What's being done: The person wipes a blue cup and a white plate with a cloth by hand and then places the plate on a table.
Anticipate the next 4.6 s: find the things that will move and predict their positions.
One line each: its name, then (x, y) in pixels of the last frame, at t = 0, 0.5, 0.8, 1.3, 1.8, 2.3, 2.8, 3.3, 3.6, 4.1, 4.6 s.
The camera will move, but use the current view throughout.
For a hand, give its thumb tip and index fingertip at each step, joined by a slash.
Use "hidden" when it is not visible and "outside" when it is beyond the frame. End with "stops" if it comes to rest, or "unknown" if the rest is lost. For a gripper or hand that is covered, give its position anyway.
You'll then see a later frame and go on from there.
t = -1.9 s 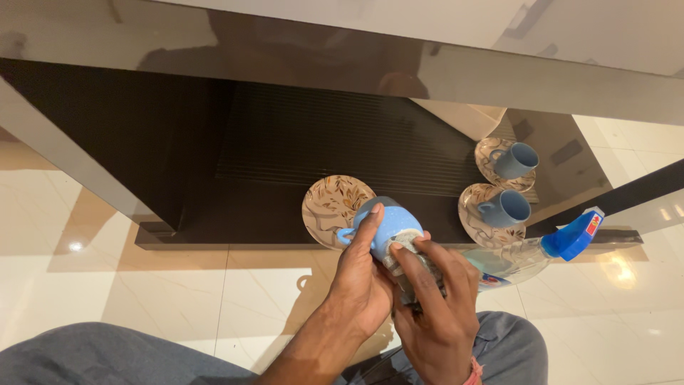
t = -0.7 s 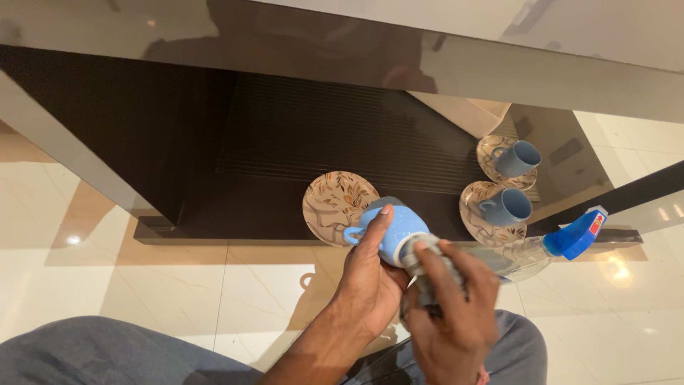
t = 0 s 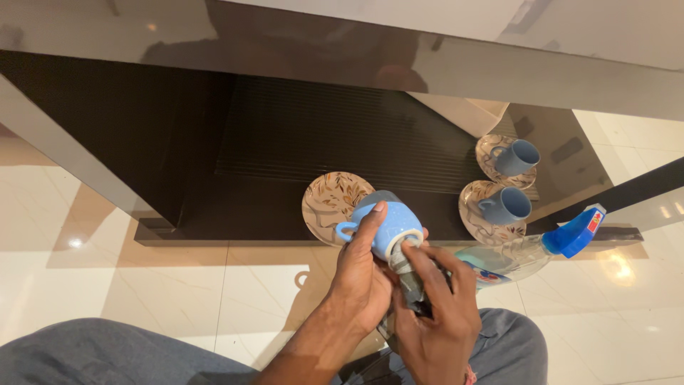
grey checked cloth: (409, 281) (425, 280) (408, 292) (415, 281) (435, 279) (405, 296) (414, 313) (390, 320) (435, 311) (435, 278) (419, 293)
left hand: (377, 207)/(399, 216) (379, 209)/(396, 213) (380, 207)/(395, 212) (378, 204)/(395, 211) (376, 204)/(393, 209) (379, 206)/(393, 207) (380, 205)/(396, 203) (390, 214)/(403, 213) (406, 235)/(396, 212) (389, 232)/(370, 200) (375, 214)/(380, 203)
right hand: (398, 286)/(411, 247) (413, 291)/(423, 248) (400, 299)/(410, 257) (409, 287)/(417, 244) (423, 291)/(426, 249) (397, 297)/(403, 257) (421, 296)/(424, 258) (396, 305)/(396, 266) (467, 288)/(472, 249) (448, 262)/(458, 237) (445, 268)/(450, 242)

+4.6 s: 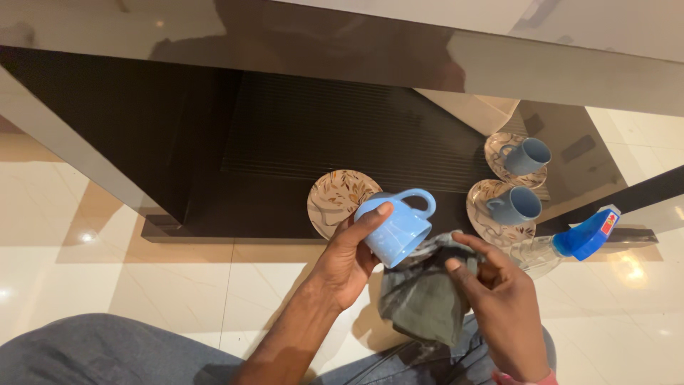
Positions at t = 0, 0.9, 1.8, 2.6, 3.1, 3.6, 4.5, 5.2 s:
blue cup: (394, 228) (389, 225) (402, 245) (401, 248) (383, 256) (389, 267) (390, 263) (383, 261)
grey checked cloth: (425, 291) (423, 243) (432, 273) (381, 293) (414, 274) (384, 302) (414, 285) (418, 273)
left hand: (381, 211)/(386, 200) (373, 198)/(398, 205) (383, 219)/(413, 207) (391, 219)/(406, 210) (401, 227)/(401, 235) (402, 245)/(403, 245) (406, 232)/(394, 239) (405, 228)/(395, 252)
right hand: (452, 266)/(458, 240) (384, 298)/(389, 238) (398, 285)/(398, 262) (375, 287)/(373, 274) (377, 294)/(378, 279) (365, 309)/(367, 289) (362, 300)/(361, 290) (381, 297)/(381, 282)

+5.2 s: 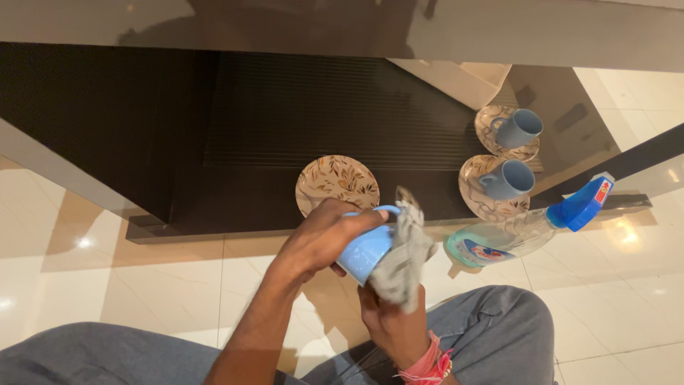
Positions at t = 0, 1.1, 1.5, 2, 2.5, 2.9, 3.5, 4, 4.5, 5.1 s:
blue cup: (364, 248) (397, 238) (380, 232) (388, 238) (383, 240) (389, 241) (380, 240) (397, 236) (384, 243) (393, 252)
grey checked cloth: (403, 257) (442, 243) (420, 245) (422, 256) (415, 256) (389, 279) (412, 258) (373, 295) (415, 256) (368, 304)
left hand: (384, 213)/(378, 238) (375, 206)/(412, 198) (395, 194)/(389, 228) (400, 215)/(398, 209) (392, 193)/(383, 226) (391, 209)/(396, 214) (399, 204)/(387, 234) (410, 223)/(403, 213) (387, 186)/(395, 222) (387, 215)/(408, 228)
right hand: (367, 284)/(366, 269) (387, 277)/(380, 266) (390, 272)/(389, 256) (371, 283)/(375, 261) (379, 284)/(378, 271) (369, 283)/(375, 282) (364, 277)/(363, 264) (401, 261)/(391, 266) (361, 276)/(361, 267) (406, 285)/(427, 292)

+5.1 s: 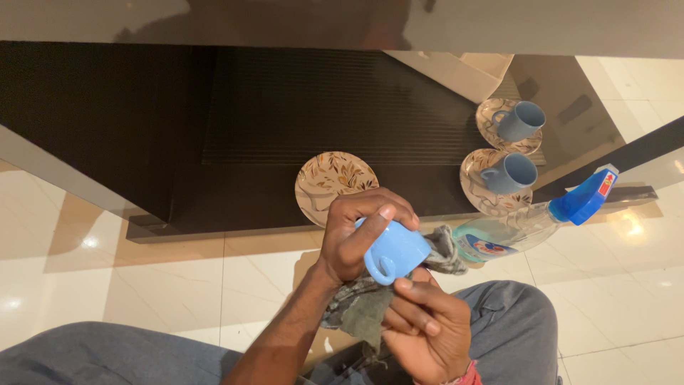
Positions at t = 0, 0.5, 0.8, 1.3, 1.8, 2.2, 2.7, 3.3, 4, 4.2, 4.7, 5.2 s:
blue cup: (393, 249) (389, 248) (364, 235) (344, 216) (370, 221) (391, 225) (417, 229) (421, 220) (432, 206) (428, 202) (431, 197) (491, 228)
grey checked cloth: (369, 302) (379, 299) (403, 275) (406, 246) (395, 287) stops
left hand: (388, 211)/(409, 225) (376, 210)/(403, 224) (336, 191)/(373, 202) (312, 172)/(338, 178) (342, 196)/(367, 192) (368, 201)/(390, 194) (378, 206)/(415, 202) (373, 200)/(409, 196) (385, 205)/(401, 198) (387, 212)/(393, 197) (391, 213)/(395, 197) (429, 242)/(429, 209)
right hand: (407, 282)/(428, 290) (422, 269)/(422, 264) (440, 271)/(436, 270) (396, 270)/(397, 245) (378, 245)/(409, 198) (394, 241)/(420, 200) (396, 249)/(434, 191) (398, 239)/(437, 190) (409, 223)/(446, 188) (403, 221)/(435, 184) (405, 216)/(437, 179) (443, 245)/(483, 194)

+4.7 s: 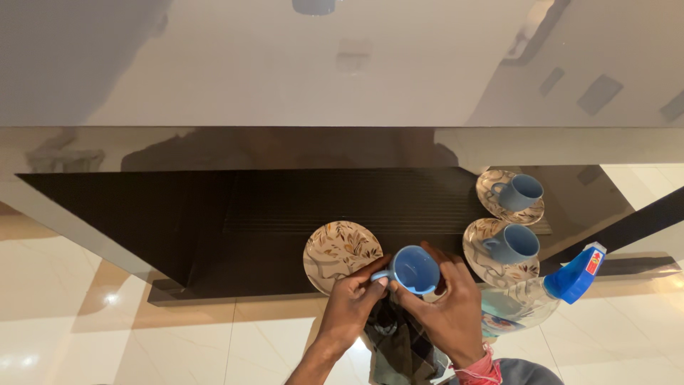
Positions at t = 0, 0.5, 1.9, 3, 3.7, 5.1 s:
blue cup: (414, 272) (461, 324) (432, 258) (422, 262) stops
grey checked cloth: (401, 342) (401, 342) (401, 342) (387, 329) (370, 311) (392, 304)
leaf-patterned plate with white underside: (343, 258) (343, 258) (343, 262) (346, 262) (358, 295) (361, 304)
left hand: (384, 279)/(390, 260) (412, 315)/(414, 280) (376, 285)/(376, 264) (366, 284)/(359, 280) (354, 290)/(368, 257) (337, 270)/(377, 252)
right hand: (394, 284)/(426, 248) (426, 320)/(463, 270) (415, 262)/(443, 241) (398, 303)/(410, 297) (380, 286)/(384, 260) (397, 277)/(408, 257)

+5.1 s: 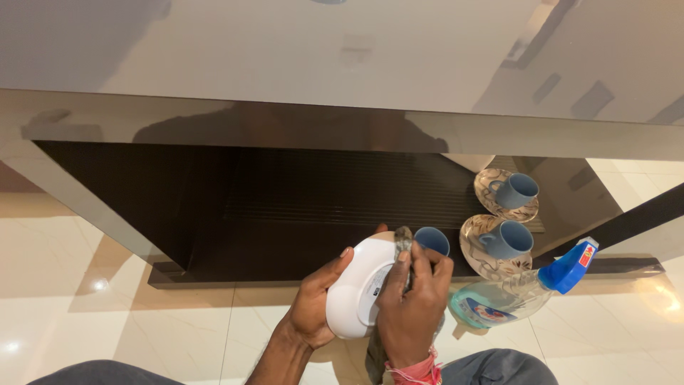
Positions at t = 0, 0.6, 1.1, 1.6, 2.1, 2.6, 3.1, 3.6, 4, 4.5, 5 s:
grey checked cloth: (395, 287) (421, 315) (394, 309) (415, 311) (379, 293) (365, 301) (346, 269) (378, 311) (342, 273) (379, 298) (368, 292)
leaf-patterned plate with white underside: (367, 284) (366, 283) (368, 279) (368, 271) (361, 261) (350, 248) (349, 242) (344, 242) (352, 239) (346, 243) (343, 236)
left hand: (346, 249)/(384, 235) (326, 237)/(382, 232) (335, 234)/(387, 225) (324, 232)/(373, 219) (313, 226)/(350, 201) (304, 224)/(337, 195) (312, 234)/(337, 204) (299, 229)/(340, 209) (313, 241)/(349, 239) (303, 231)/(345, 220) (304, 236)/(342, 218)
right hand: (403, 258)/(414, 240) (356, 289)/(348, 260) (381, 265)/(384, 239) (352, 317)/(330, 298) (386, 295)/(379, 272) (342, 316)/(339, 297) (329, 287)/(332, 263) (374, 298)/(378, 278) (335, 304)/(331, 273) (356, 329)/(332, 307) (336, 319)/(327, 291)

